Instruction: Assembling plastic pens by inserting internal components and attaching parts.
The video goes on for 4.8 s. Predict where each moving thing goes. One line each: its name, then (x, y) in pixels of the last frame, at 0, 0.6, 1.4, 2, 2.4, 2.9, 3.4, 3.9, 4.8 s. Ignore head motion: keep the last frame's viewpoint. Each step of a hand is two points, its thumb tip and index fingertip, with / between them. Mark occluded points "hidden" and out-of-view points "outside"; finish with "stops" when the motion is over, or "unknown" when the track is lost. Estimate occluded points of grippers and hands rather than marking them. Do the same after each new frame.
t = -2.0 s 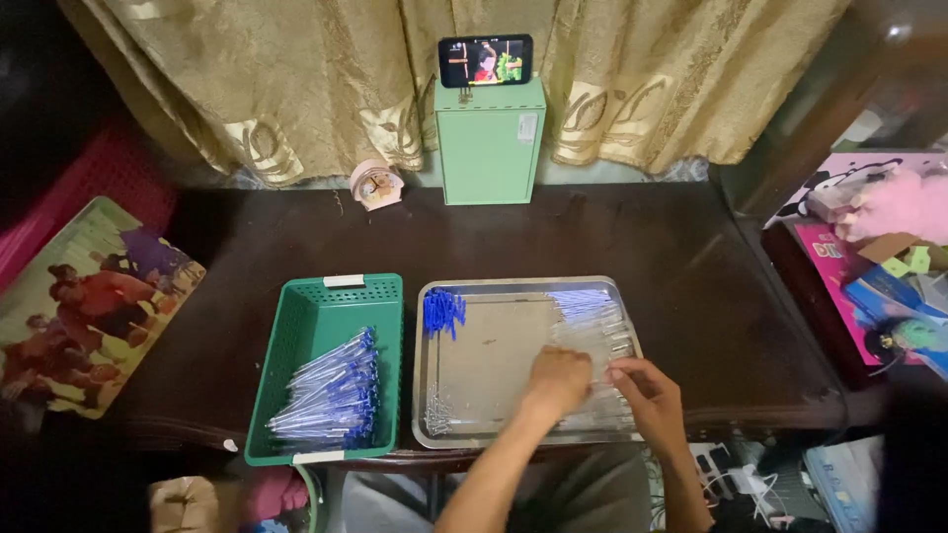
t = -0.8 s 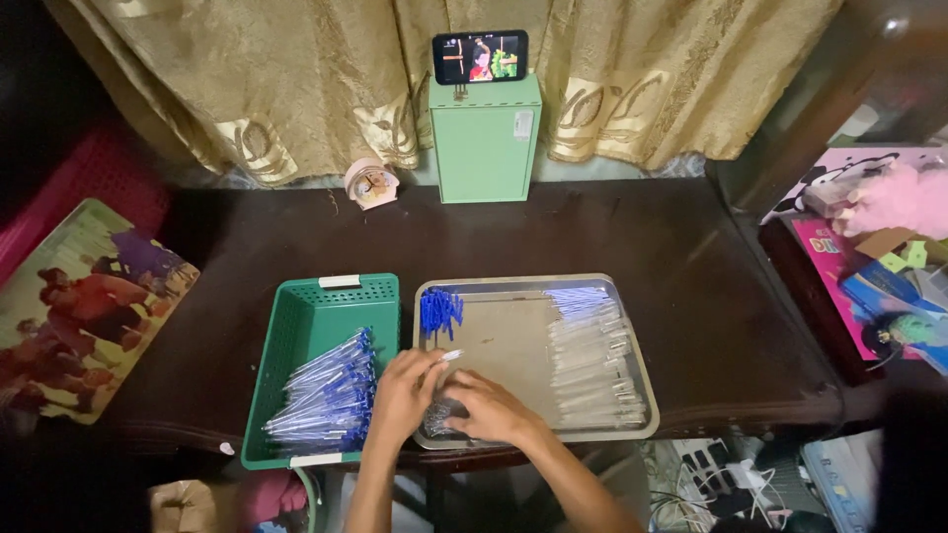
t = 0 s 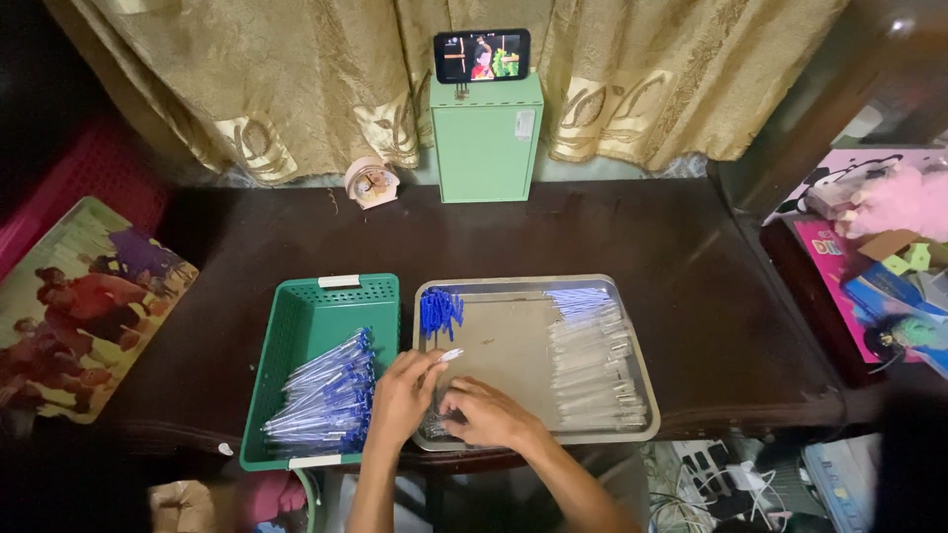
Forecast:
small clear pen tip: hidden hidden hidden hidden hidden (447, 376) (459, 350) (464, 350) hidden
right hand: (442, 426)/(446, 419) (441, 421)/(445, 419) (451, 410)/(446, 409) (438, 414)/(435, 415) (443, 402)/(438, 405) (449, 386)/(440, 388) (471, 341)/(467, 343) (465, 350)/(463, 350) (524, 311)/(516, 296)

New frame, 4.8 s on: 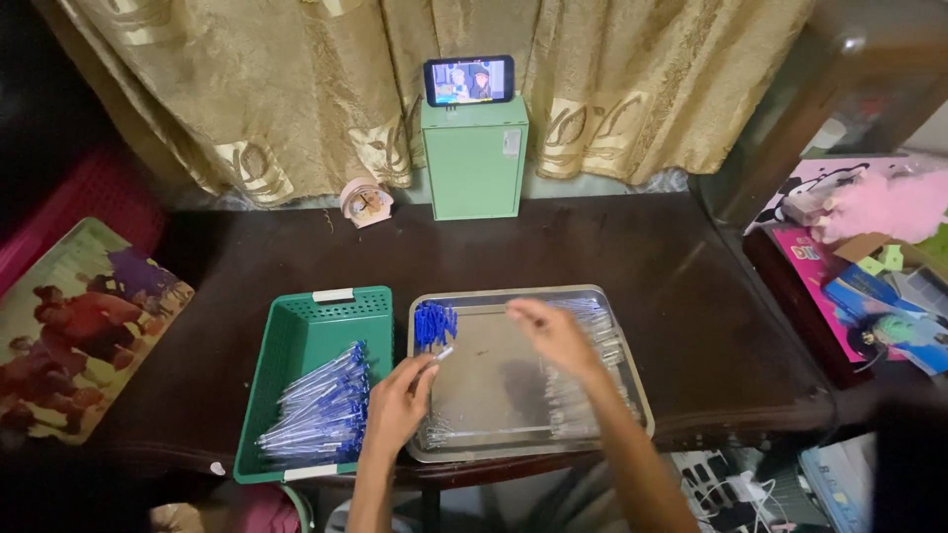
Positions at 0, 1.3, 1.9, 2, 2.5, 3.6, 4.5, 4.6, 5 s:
blue ink refill: hidden hidden (516, 316) (507, 327) (494, 339) (446, 357) hidden hidden hidden
right hand: (515, 318)/(507, 304) (570, 302)/(567, 306) (515, 316)/(510, 321) (505, 326)/(499, 331) (496, 335)/(494, 344) (487, 333)/(482, 332) (460, 324)/(458, 332) (462, 326)/(459, 333) (477, 351)/(474, 357)

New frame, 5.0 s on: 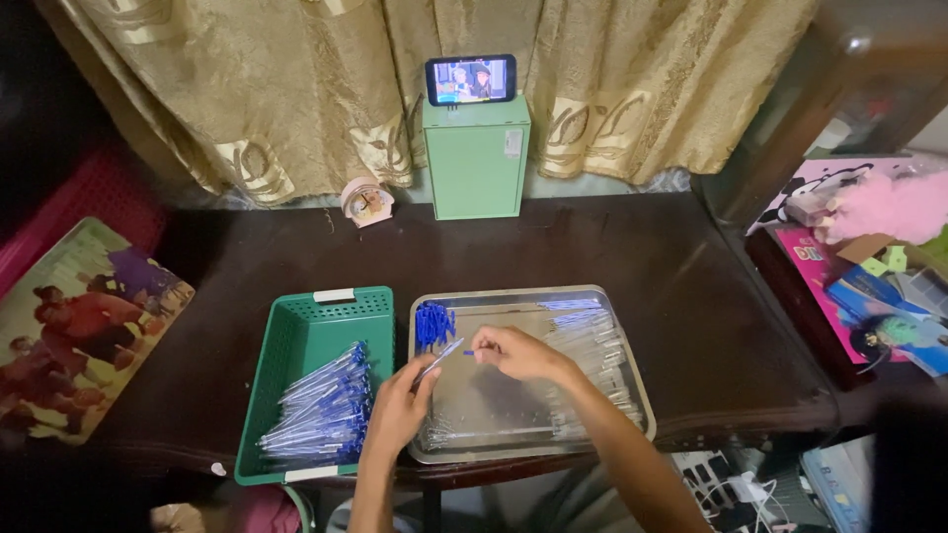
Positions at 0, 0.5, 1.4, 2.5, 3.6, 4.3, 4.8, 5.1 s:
blue pen cap: (474, 352) (486, 336) (488, 340) (455, 362) hidden hidden hidden hidden
left hand: (437, 375)/(440, 361) (441, 377)/(445, 365) (442, 378)/(446, 365) (446, 380)/(451, 366) (325, 420)/(328, 406) (301, 440)/(313, 412) (465, 412)/(491, 384) (577, 389)/(576, 378)
right hand: (478, 351)/(475, 358) (491, 333)/(480, 336) (479, 339)/(474, 345) (461, 350)/(450, 356) (594, 353)/(578, 352) (616, 361)/(601, 361) (618, 365)/(608, 369) (632, 367)/(619, 366)

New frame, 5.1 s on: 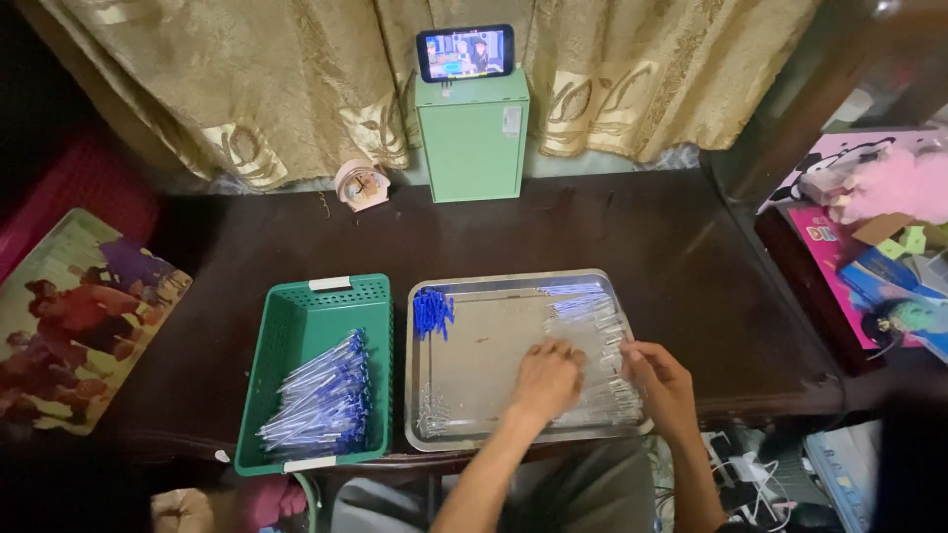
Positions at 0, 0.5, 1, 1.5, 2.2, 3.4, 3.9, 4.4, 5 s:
clear pen barrel: hidden hidden (490, 360) (429, 363) (438, 365) (446, 370) stops
small clear pen tip: hidden hidden hidden hidden (502, 367) (466, 358) hidden hidden hidden
left hand: (577, 376)/(577, 364) (596, 396)/(594, 380) (472, 397)/(490, 356) (423, 375)/(432, 359) (431, 383)/(437, 368) (439, 388)/(445, 372) stops
right hand: (634, 356)/(621, 354) (636, 370)/(620, 361) (591, 380)/(582, 373) (536, 358)/(544, 361) (500, 372)/(503, 372) (477, 361)/(464, 349) (561, 311)/(546, 296) (567, 291)/(564, 293) (563, 292)/(559, 291)

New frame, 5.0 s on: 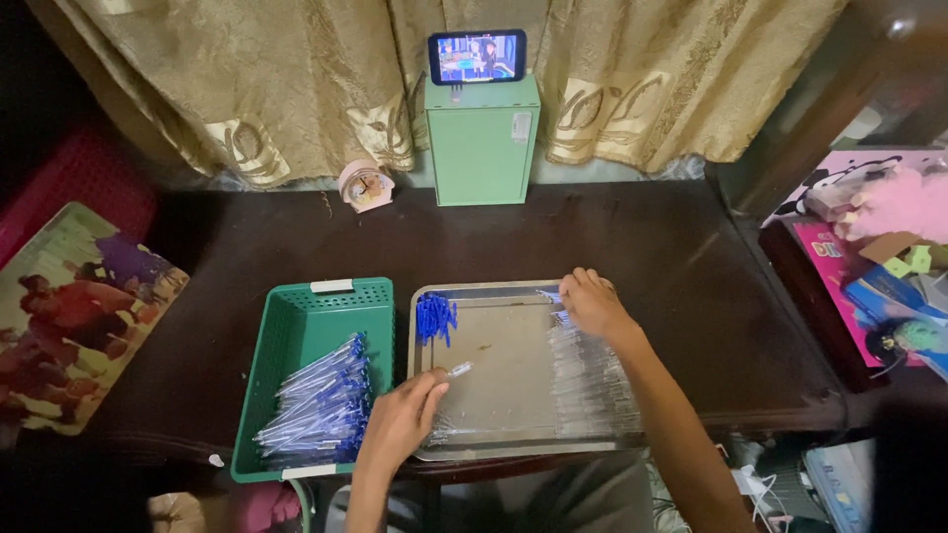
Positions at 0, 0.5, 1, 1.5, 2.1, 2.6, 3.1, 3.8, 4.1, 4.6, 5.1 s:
blue ink refill: hidden (517, 349) (507, 358) (483, 362) (457, 370) hidden hidden hidden hidden hidden hidden
blue pen cap: hidden hidden hidden hidden hidden hidden hidden (459, 314) (461, 310) (484, 338) (490, 348)
right hand: (567, 299)/(562, 299) (520, 355)/(515, 357) (508, 362)/(502, 364) (495, 366)/(492, 348) (492, 356)/(481, 356) (457, 328)/(445, 309) (459, 329)/(449, 317) (462, 328)/(466, 318) (460, 324)/(463, 308) (477, 349)/(469, 343) (478, 355)/(478, 352)

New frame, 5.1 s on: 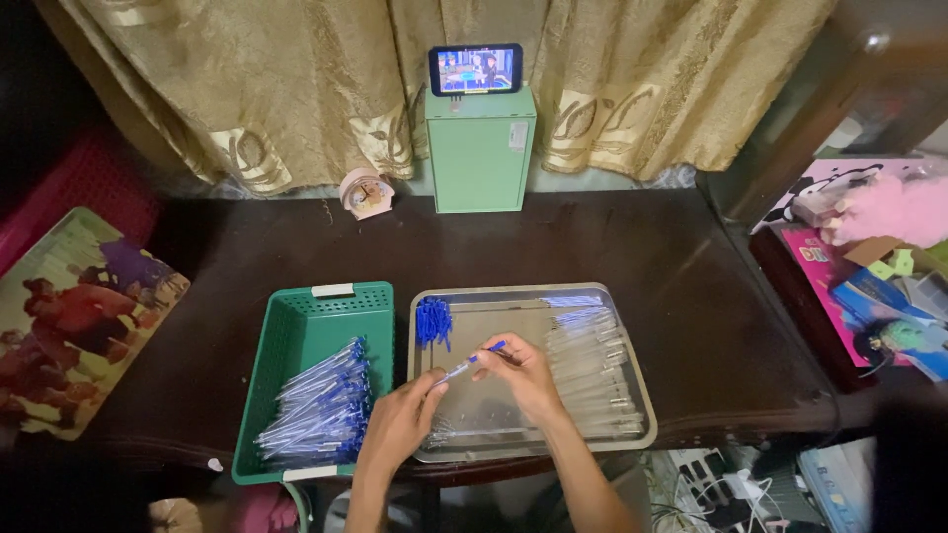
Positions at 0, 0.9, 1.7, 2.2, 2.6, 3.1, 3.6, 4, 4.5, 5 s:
clear pen barrel: (452, 373) (448, 378) (447, 381) (441, 382) (331, 404) hidden hidden hidden hidden hidden
blue pen cap: (490, 349) (464, 369) (465, 370) (461, 376) (357, 392) hidden hidden hidden hidden hidden
left hand: (443, 390)/(446, 381) (444, 392)/(447, 379) (445, 391)/(450, 379) (440, 393)/(444, 382) (340, 414)/(344, 396) (316, 428)/(329, 405) (293, 451)/(327, 412) (448, 395)/(464, 407) (603, 429)/(596, 401) (605, 428)/(598, 402)
right hand: (478, 356)/(478, 353) (479, 363)/(468, 344) (470, 378)/(462, 351) (477, 385)/(473, 355) (544, 381)/(543, 359) (580, 386)/(569, 384) (587, 390)/(579, 387) (587, 393)/(579, 391) (601, 384)/(593, 376) (598, 389)/(591, 379)

